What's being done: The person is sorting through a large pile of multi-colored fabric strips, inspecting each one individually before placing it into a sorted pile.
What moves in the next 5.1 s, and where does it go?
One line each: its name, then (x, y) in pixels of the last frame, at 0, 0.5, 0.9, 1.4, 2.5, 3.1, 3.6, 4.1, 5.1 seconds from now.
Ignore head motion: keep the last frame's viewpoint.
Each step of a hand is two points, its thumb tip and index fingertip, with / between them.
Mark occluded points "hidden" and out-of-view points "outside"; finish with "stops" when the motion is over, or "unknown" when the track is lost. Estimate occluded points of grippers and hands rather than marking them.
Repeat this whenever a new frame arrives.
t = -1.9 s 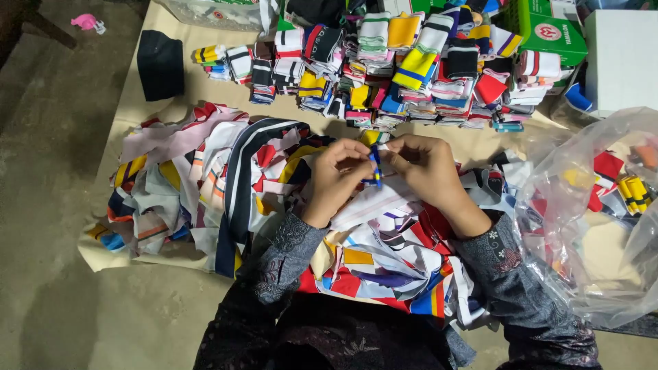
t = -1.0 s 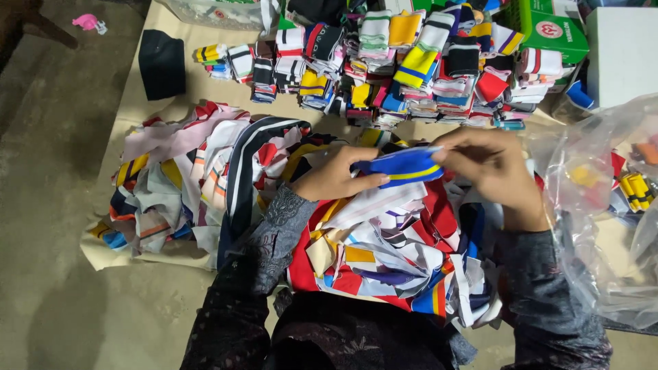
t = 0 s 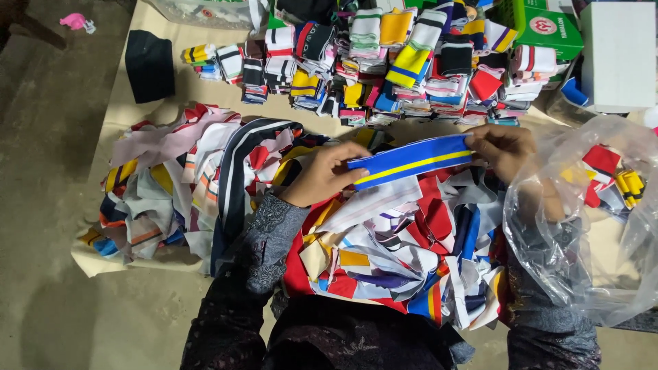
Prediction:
blue fabric strip with yellow stripe: (411, 161) (380, 182) (384, 177) (392, 163) (396, 165) (391, 161) (392, 173) (390, 167) (400, 154)
left hand: (366, 174)/(370, 159) (375, 164)/(382, 170) (373, 172)/(379, 167) (378, 171)/(399, 169) (374, 168)/(380, 168) (376, 169)/(384, 172) (384, 179)/(401, 165) (383, 172)/(394, 155) (388, 162)/(402, 154)
right hand: (470, 139)/(464, 140) (393, 171)/(384, 165) (427, 147)/(394, 147) (430, 139)/(413, 144) (410, 177)/(414, 171) (397, 181)/(393, 137) (387, 183)/(394, 172) (402, 180)/(398, 160) (422, 143)/(420, 133)

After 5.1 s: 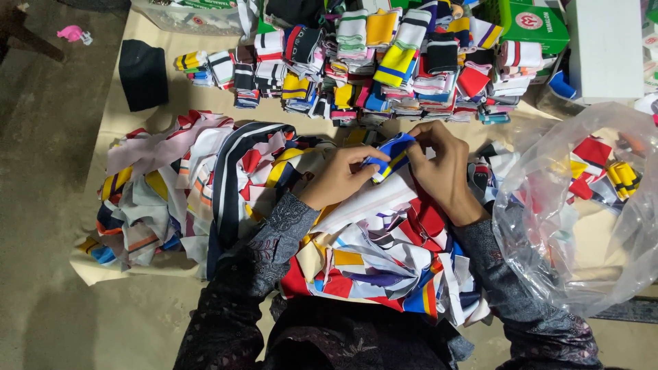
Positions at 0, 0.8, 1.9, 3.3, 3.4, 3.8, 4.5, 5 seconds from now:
blue fabric strip with yellow stripe: (392, 155) (373, 152) (374, 153) (575, 162) stops
dark gray fabric strip with white end: hidden hidden hidden hidden hidden hidden (398, 162) (393, 176)
left hand: (377, 164)/(392, 156) (363, 155)/(367, 143) (363, 150)/(364, 144) (391, 173)/(392, 168) (383, 168)/(391, 165) (376, 158)/(385, 153) (395, 176)/(387, 175) (384, 186)/(389, 180)
right hand: (411, 144)/(409, 135) (382, 153)/(385, 135) (409, 126)/(397, 139) (421, 145)/(420, 135) (437, 152)/(439, 135) (443, 142)/(435, 134) (390, 178)/(386, 152) (408, 180)/(408, 175)

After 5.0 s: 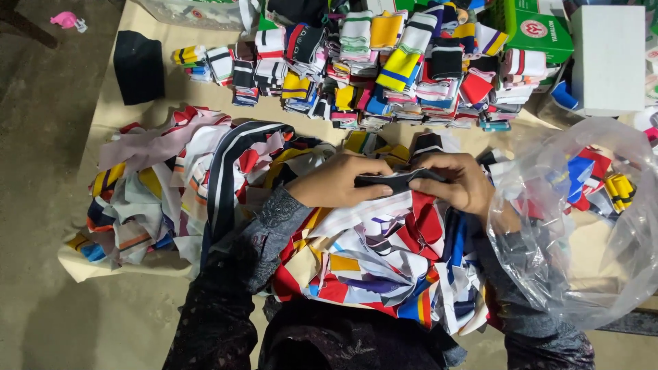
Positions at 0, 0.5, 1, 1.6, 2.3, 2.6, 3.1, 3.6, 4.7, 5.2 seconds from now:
dark gray fabric strip with white end: (398, 181) (393, 171) (419, 149) (411, 147) (416, 145) (418, 144) (416, 142) (368, 158) (360, 176) (364, 172)
left hand: (389, 192)/(394, 186) (371, 171)/(380, 166) (361, 169)/(363, 168) (348, 164)/(353, 149) (347, 167)/(352, 155) (343, 164)/(345, 148) (347, 161)/(351, 144) (357, 153)/(360, 156) (346, 182)/(348, 177) (347, 177)/(360, 168)
right hand: (412, 186)/(412, 180) (424, 179)/(423, 160) (490, 127)/(494, 122) (478, 124)/(477, 124) (486, 125)/(485, 122) (487, 124)/(492, 122) (485, 122)/(487, 118) (371, 156)/(368, 141) (373, 180)/(368, 167) (380, 179)/(373, 165)

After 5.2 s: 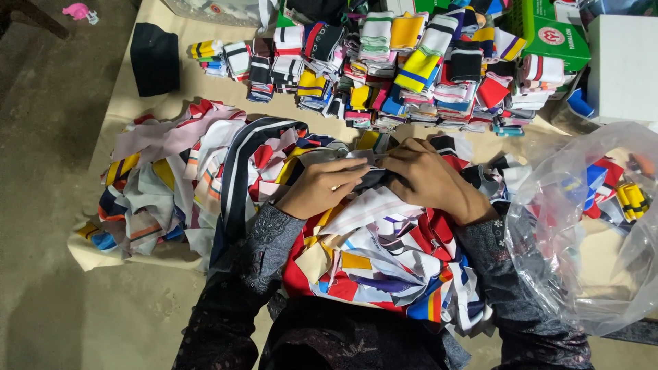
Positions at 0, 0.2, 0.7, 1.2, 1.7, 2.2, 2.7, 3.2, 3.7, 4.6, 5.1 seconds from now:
dark gray fabric strip with white end: (374, 175) (373, 172) (400, 155) (372, 174) (372, 168) (376, 169) (381, 166) (380, 165) (382, 155) (376, 164) (375, 157)
left hand: (357, 179)/(371, 171) (358, 175)/(366, 157) (379, 167)/(380, 141) (375, 155)/(376, 165) (376, 167)/(384, 167) (378, 171)/(383, 168) (371, 169)/(375, 166) (369, 170)/(372, 169) (372, 162)/(382, 143) (365, 152)/(369, 156) (372, 160)/(372, 149)
right hand: (389, 182)/(383, 168) (395, 174)/(390, 166) (420, 138)/(420, 130) (367, 187)/(374, 178) (381, 172)/(379, 160) (388, 173)/(387, 170) (391, 169)/(392, 163) (384, 169)/(382, 157) (388, 161)/(386, 148) (386, 162)/(376, 159) (380, 160)/(379, 155)

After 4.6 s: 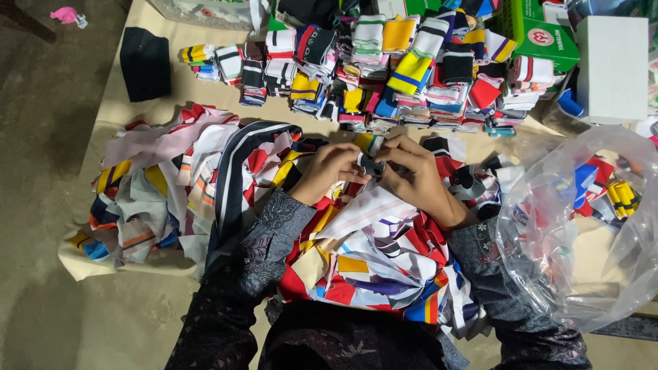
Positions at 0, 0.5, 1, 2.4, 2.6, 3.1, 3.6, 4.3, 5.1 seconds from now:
dark gray fabric strip with white end: (370, 165) (370, 159) (433, 208) hidden hidden hidden hidden hidden hidden
black fabric strip with white stripe and pink edge: hidden hidden hidden hidden hidden (375, 158) (378, 158) (368, 150) (397, 171)
left hand: (359, 154)/(364, 158) (366, 162)/(366, 150) (423, 204)/(430, 183) (420, 159)/(423, 152) (404, 156)/(407, 154) (370, 140)/(357, 150) (375, 143)/(363, 160) (332, 108)/(322, 116) (371, 153)/(379, 153)
right hand: (380, 164)/(370, 161) (374, 162)/(373, 156) (383, 153)/(386, 135) (452, 183)/(461, 172) (477, 151)/(484, 110) (377, 180)/(378, 170) (435, 156)/(411, 132) (399, 173)/(403, 182) (398, 169)/(397, 170)

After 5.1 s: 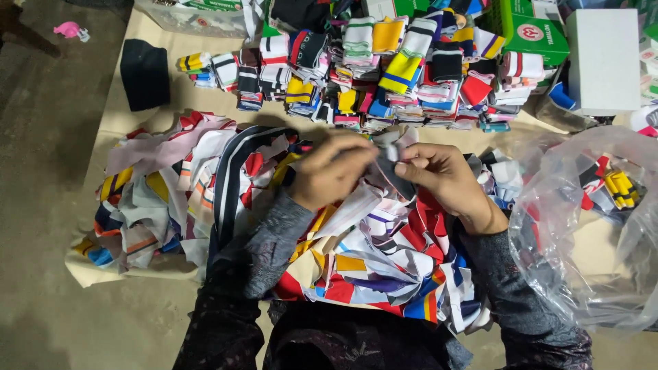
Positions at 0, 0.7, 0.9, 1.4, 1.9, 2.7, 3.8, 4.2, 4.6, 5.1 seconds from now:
black fabric strip with white stripe and pink edge: (394, 170) (406, 180) (406, 182) (391, 156) (369, 127) (376, 177) (379, 194) (379, 197) (376, 185) (354, 171)
left hand: (367, 153)/(375, 152) (367, 162)/(370, 162) (371, 169)/(384, 184) (386, 134)/(388, 141) (353, 131)/(352, 132) (374, 172)/(379, 145) (377, 169)/(390, 162) (388, 178)/(388, 169) (369, 169)/(371, 158) (345, 183)/(346, 181)
right hand: (395, 167)/(394, 168) (408, 170)/(396, 166) (414, 180)/(393, 162) (386, 166)/(393, 125) (394, 160)/(396, 179) (379, 201)/(363, 155) (383, 218)/(360, 179) (388, 221)/(364, 186) (400, 207)/(370, 161) (422, 166)/(382, 147)

